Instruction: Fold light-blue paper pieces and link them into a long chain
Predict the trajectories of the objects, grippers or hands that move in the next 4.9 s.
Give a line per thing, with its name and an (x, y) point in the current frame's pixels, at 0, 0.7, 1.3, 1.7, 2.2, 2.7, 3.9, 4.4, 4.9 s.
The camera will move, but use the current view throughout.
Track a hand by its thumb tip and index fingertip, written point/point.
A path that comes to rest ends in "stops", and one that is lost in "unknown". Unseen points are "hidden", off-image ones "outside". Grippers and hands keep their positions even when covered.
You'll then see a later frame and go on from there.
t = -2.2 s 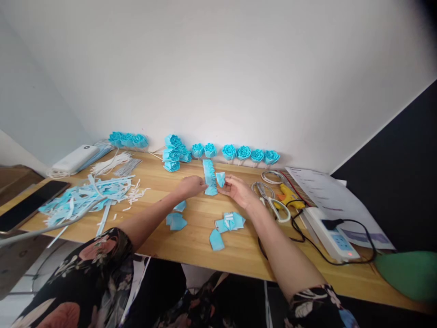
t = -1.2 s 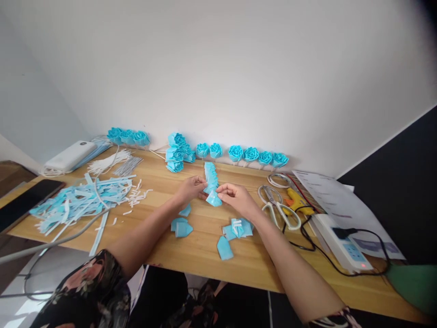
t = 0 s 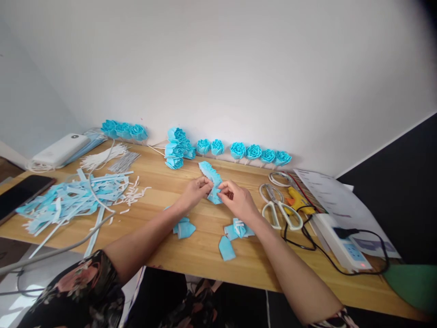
left hand: (216, 185)/(211, 188) (212, 183)/(207, 181) (217, 188)/(211, 185) (216, 189)/(207, 184) (216, 186)/(211, 181) (216, 181)/(210, 187) (205, 173)/(204, 177) (208, 167)/(207, 165) (212, 165)/(213, 162)
right hand: (220, 194)/(218, 190) (229, 180)/(224, 182) (217, 191)/(218, 195) (219, 193)/(219, 197) (219, 191)/(221, 196) (221, 189)/(223, 195) (221, 193)/(224, 201) (216, 198)/(215, 195) (242, 188)/(243, 193)

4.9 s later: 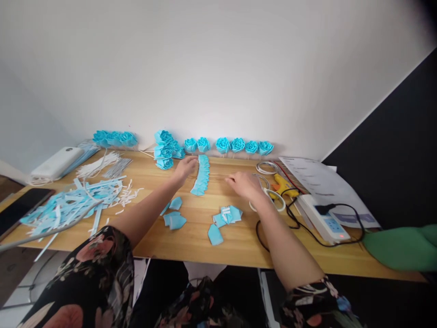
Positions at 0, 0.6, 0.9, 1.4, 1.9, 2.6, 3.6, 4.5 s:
light-blue paper piece: (227, 214) (227, 214) (217, 195) (207, 181) (205, 184) (207, 178) (206, 184) (204, 179)
left hand: (198, 161)/(200, 159) (198, 173)/(201, 174) (201, 174)/(204, 177) (205, 180)/(203, 184) (205, 176)/(202, 185) (205, 181)/(201, 186) (204, 180)/(199, 189) (204, 183)/(203, 185)
right hand: (227, 179)/(230, 184) (223, 213)/(215, 208) (217, 189)/(210, 187) (211, 177)/(208, 178) (205, 186)/(215, 192) (205, 182)/(210, 189) (209, 177)/(209, 185) (207, 180)/(207, 186)

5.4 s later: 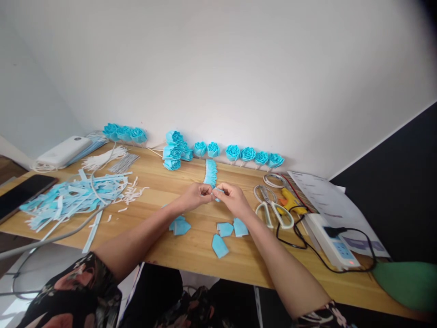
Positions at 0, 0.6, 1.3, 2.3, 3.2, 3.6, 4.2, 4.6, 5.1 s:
light-blue paper piece: (216, 194) (216, 195) (215, 193) (214, 184) (216, 180) (214, 181) stops
left hand: (218, 197)/(209, 199) (218, 198)/(211, 201) (217, 196)/(208, 198) (216, 188)/(212, 192) (206, 176)/(203, 183) (213, 186)/(212, 186) (212, 188)/(212, 190) stops
right hand: (213, 191)/(216, 198) (213, 191)/(218, 197) (216, 186)/(219, 197) (216, 188)/(220, 195) (221, 184)/(220, 189) (218, 187)/(217, 190) stops

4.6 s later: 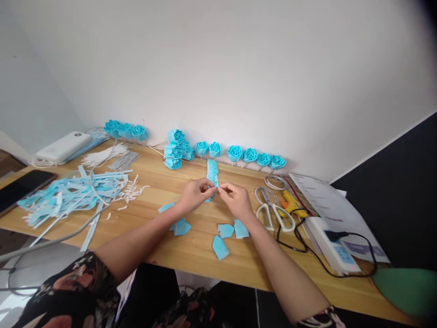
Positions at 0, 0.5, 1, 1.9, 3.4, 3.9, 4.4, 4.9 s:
left hand: (215, 189)/(213, 192) (214, 189)/(214, 192) (213, 188)/(212, 192) (169, 176)/(172, 165) (212, 180)/(213, 175) (214, 185)/(210, 189) (216, 182)/(213, 191) (215, 194)/(211, 197)
right hand: (219, 189)/(217, 193) (219, 190)/(216, 192) (219, 189)/(217, 192) (223, 185)/(220, 193) (221, 187)/(221, 192) (217, 192)/(220, 198) (219, 190)/(224, 198) (221, 188)/(215, 183)

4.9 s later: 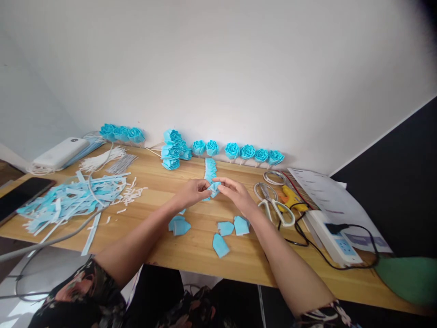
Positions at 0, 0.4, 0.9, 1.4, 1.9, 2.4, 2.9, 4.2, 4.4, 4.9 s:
light-blue paper piece: (214, 189) (216, 189) (216, 189) (214, 180) stops
left hand: (213, 192)/(210, 195) (212, 187)/(209, 190) (214, 188)/(210, 191) (211, 181)/(206, 186) (210, 180)/(206, 182) (212, 187)/(212, 186) (211, 187)/(212, 187) (136, 175)/(131, 182) (142, 176)/(145, 168) (212, 182)/(208, 186)
right hand: (218, 186)/(212, 181) (217, 191)/(211, 180) (217, 191)/(211, 181) (217, 185)/(212, 181) (218, 185)/(221, 191) (216, 189)/(223, 194) (216, 189)/(223, 194) (217, 186)/(219, 191) stops

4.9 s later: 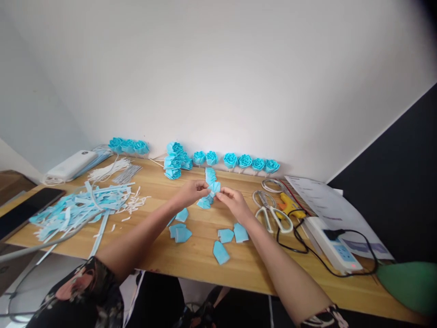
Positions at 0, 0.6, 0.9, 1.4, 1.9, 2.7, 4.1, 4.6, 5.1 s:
light-blue paper piece: (214, 189) (214, 187) (216, 189) (214, 190) (217, 186) (213, 197) (216, 197) (215, 198) (213, 194)
left hand: (211, 191)/(208, 195) (208, 189)/(206, 193) (212, 195)/(212, 194) (210, 195)/(212, 198) (148, 186)/(143, 193) (212, 197)/(208, 205) (215, 199)/(210, 204) (215, 200)/(210, 205) (212, 196)/(207, 202)
right hand: (217, 194)/(216, 200) (218, 194)/(219, 200) (217, 195)/(219, 201) (216, 197)/(217, 202) (219, 191)/(219, 197) (223, 189)/(216, 187) (218, 197)/(212, 188) (217, 198)/(212, 189) (220, 192)/(216, 187)

